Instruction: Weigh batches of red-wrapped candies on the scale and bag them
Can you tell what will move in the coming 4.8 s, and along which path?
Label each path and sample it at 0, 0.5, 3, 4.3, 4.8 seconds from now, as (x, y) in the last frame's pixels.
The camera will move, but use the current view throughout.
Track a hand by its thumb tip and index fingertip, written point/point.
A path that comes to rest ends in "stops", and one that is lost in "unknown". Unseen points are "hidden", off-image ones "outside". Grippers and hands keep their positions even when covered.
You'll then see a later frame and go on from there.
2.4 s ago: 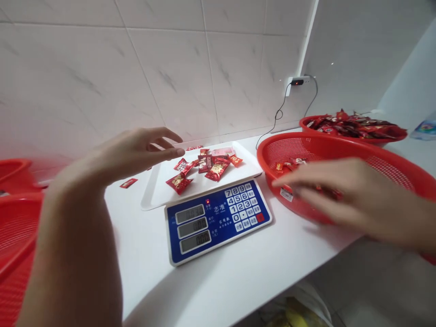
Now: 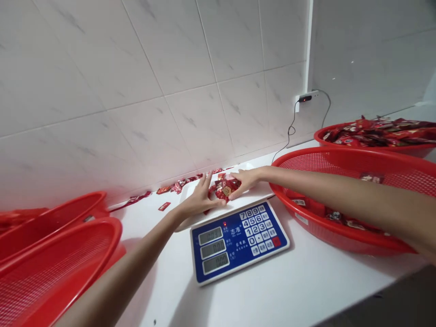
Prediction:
left hand: (227, 202)/(212, 172) (234, 187)/(227, 179) (264, 222)/(267, 226) (207, 174)/(208, 170) (223, 182)/(225, 178)

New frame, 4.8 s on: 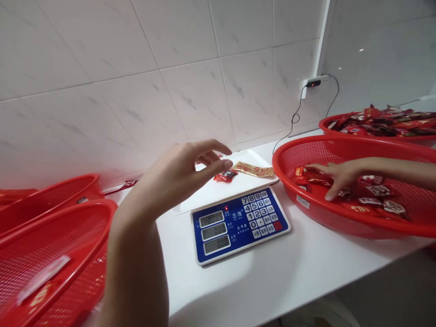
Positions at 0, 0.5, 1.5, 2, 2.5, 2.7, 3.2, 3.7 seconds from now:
bright red candy packet: (316, 177) (305, 182) (240, 177) stops
dark red candy with white label: hidden hidden hidden hidden (303, 175) (299, 163) (215, 172) (191, 193)
left hand: (231, 162)/(231, 160) (239, 167)/(238, 163) (234, 166)/(237, 162) (238, 169)/(239, 163) (233, 168)/(236, 162) (227, 166)/(230, 161) (221, 163)/(223, 156) (225, 161)/(226, 156)
right hand: (322, 195)/(305, 168) (306, 196)/(288, 190) (310, 186)/(293, 176) unknown

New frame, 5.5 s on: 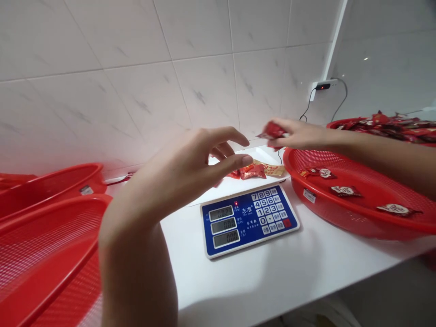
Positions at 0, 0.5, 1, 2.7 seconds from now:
handful of dark red candies: hidden (252, 129) (260, 127) (236, 166)
left hand: (253, 157)/(250, 150) (257, 161)/(250, 152) (255, 161)/(249, 149) (237, 158)/(231, 153)

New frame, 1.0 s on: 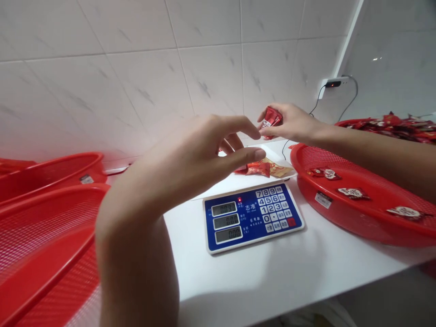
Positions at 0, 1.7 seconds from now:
handful of dark red candies: (271, 120) (242, 161)
left hand: (268, 154)/(259, 142) (245, 152)/(237, 147)

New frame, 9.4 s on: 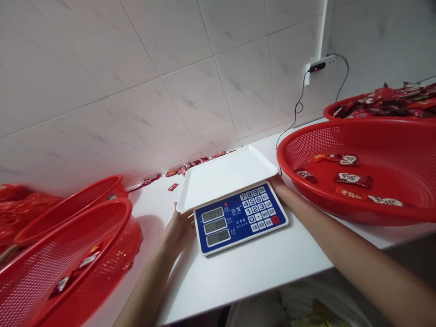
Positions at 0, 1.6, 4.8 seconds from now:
left hand: (185, 196)/(202, 196) (174, 208)/(201, 205) unknown

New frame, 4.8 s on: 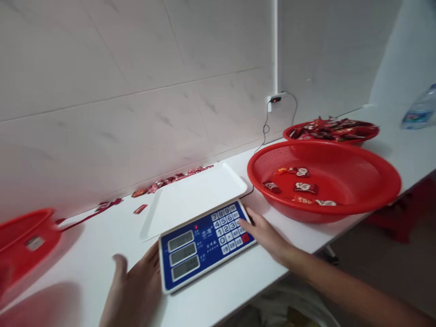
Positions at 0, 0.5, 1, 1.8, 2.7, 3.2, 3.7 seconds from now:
red plastic mesh basket: (322, 180) (309, 176) (287, 121) (180, 126) (206, 113) (198, 104) (214, 103)
small pile of red-wrapped candies: (303, 187) (303, 187) (280, 162) (198, 181) (195, 191) stops
dark red and orange candy packets: hidden hidden hidden (186, 176) (155, 163) (153, 163) (179, 199)
right hand: (233, 225)/(231, 213) (341, 184)/(327, 196) (324, 170)/(323, 163) (224, 156)/(219, 141) (239, 130)/(240, 127) (232, 134)/(236, 126) (239, 129)/(241, 117)

